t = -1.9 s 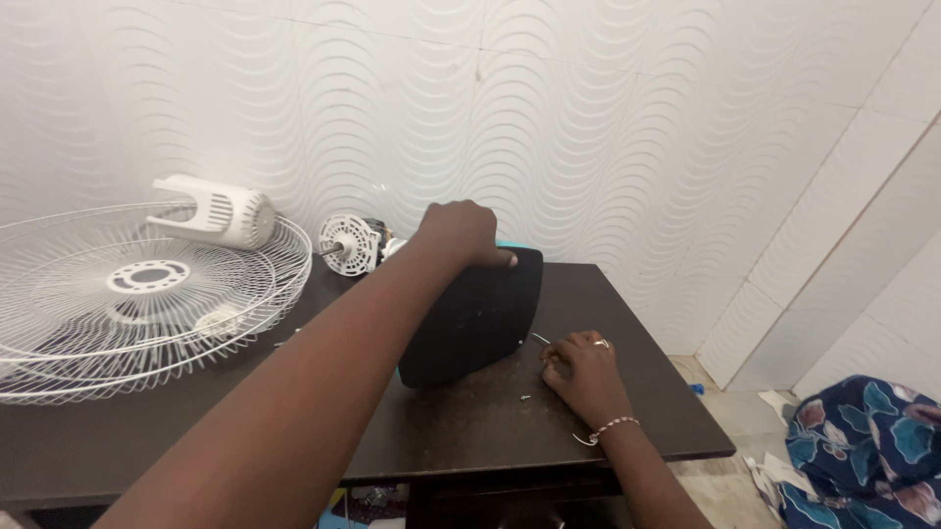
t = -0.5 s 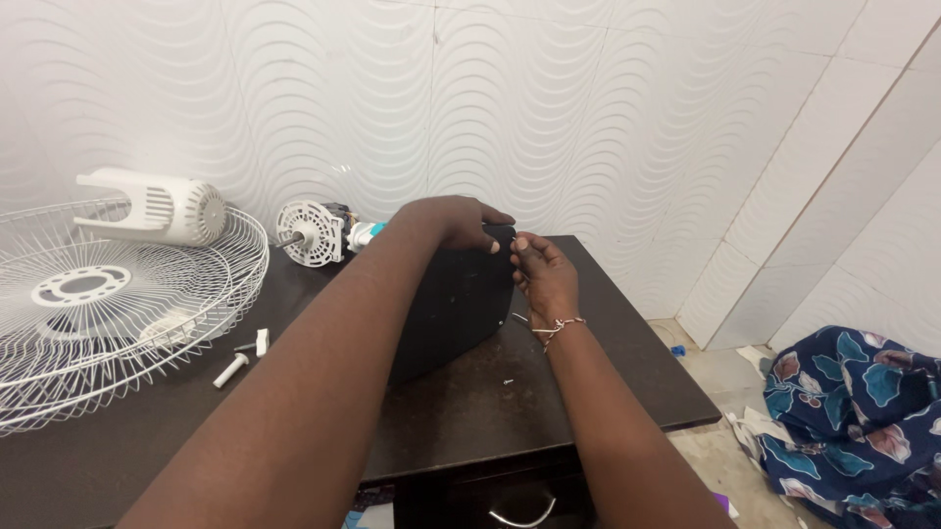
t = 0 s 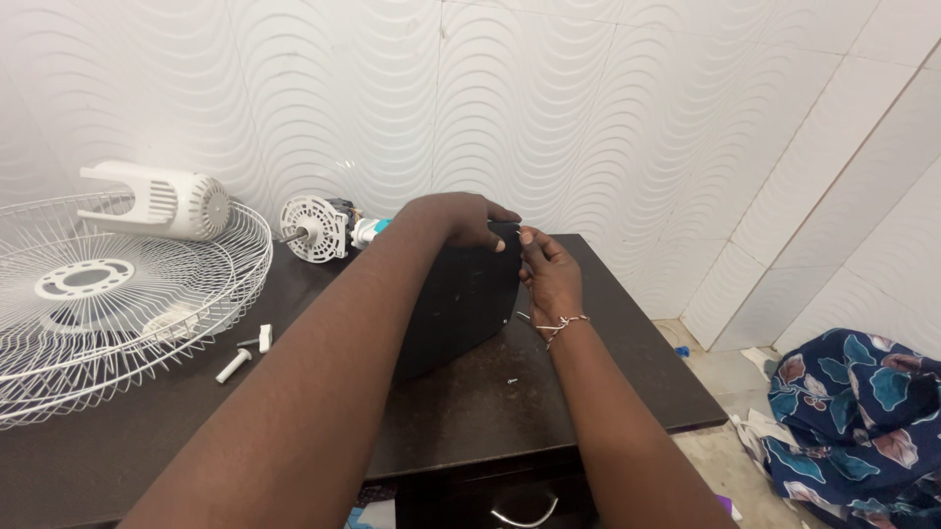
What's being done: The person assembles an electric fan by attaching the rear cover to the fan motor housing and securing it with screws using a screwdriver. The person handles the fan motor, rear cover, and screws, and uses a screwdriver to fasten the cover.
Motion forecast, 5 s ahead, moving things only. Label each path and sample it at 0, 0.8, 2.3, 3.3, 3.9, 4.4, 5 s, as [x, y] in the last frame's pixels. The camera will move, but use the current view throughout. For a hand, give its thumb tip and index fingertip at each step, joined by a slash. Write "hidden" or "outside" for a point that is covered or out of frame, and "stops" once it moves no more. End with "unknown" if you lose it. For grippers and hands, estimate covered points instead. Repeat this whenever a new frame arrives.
yellow-handled screwdriver: [528, 320] [528, 320] [560, 310] [558, 274] [552, 265] stops
right hand: [523, 234]/[519, 232] [519, 232]/[521, 235] [566, 319]/[579, 314] [552, 273]/[561, 264] [545, 266]/[560, 256] [548, 258]/[564, 257] [540, 253]/[559, 245]

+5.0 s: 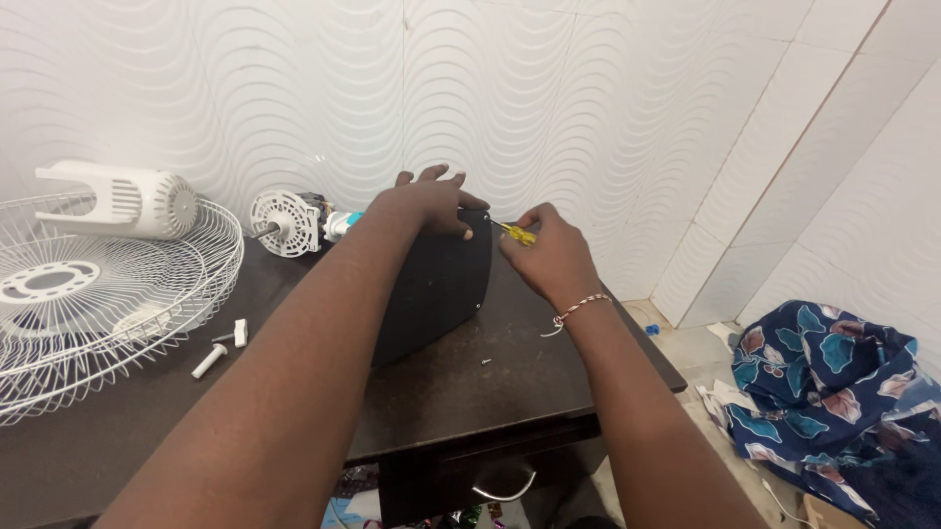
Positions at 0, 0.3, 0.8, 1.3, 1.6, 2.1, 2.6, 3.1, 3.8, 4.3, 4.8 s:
yellow-handled screwdriver: [518, 234] [525, 226] [523, 228] [518, 241] [518, 235] [519, 233] [519, 230] [522, 234] [509, 230] [506, 229] [547, 274]
right hand: [510, 234]/[528, 226] [515, 224]/[534, 229] [513, 228]/[526, 221] [518, 247]/[525, 231] [506, 234]/[520, 225] [515, 238]/[524, 226] [516, 229]/[535, 234] [512, 229]/[524, 232] [508, 235]/[514, 229] [508, 229]/[509, 236] [544, 281]/[558, 271]

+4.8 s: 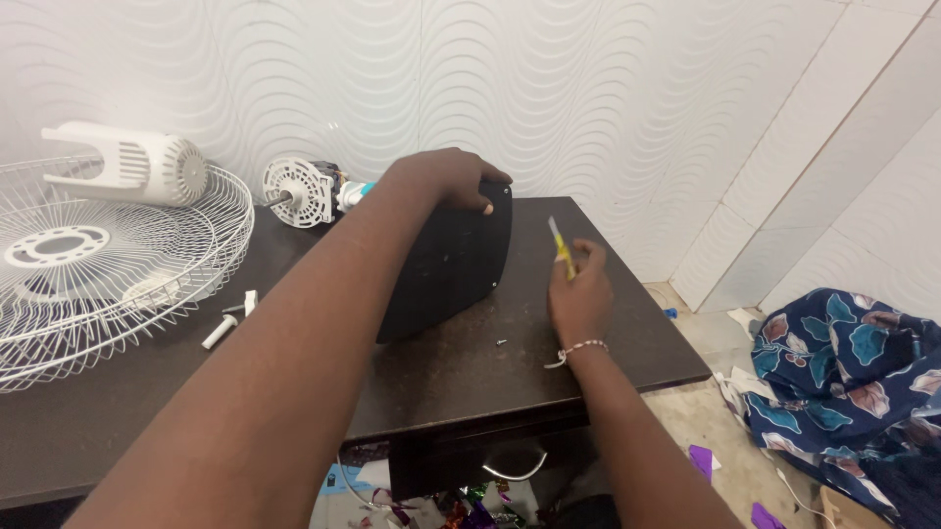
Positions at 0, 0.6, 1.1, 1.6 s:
yellow-handled screwdriver: [563, 253] [535, 281] stops
left hand: [484, 215]/[512, 181] [485, 201]/[487, 176] [368, 308]/[346, 280] [383, 337]/[362, 306]
right hand: [560, 260]/[574, 249] [539, 287]/[547, 279] [522, 298]/[538, 307] [488, 345]/[503, 335]

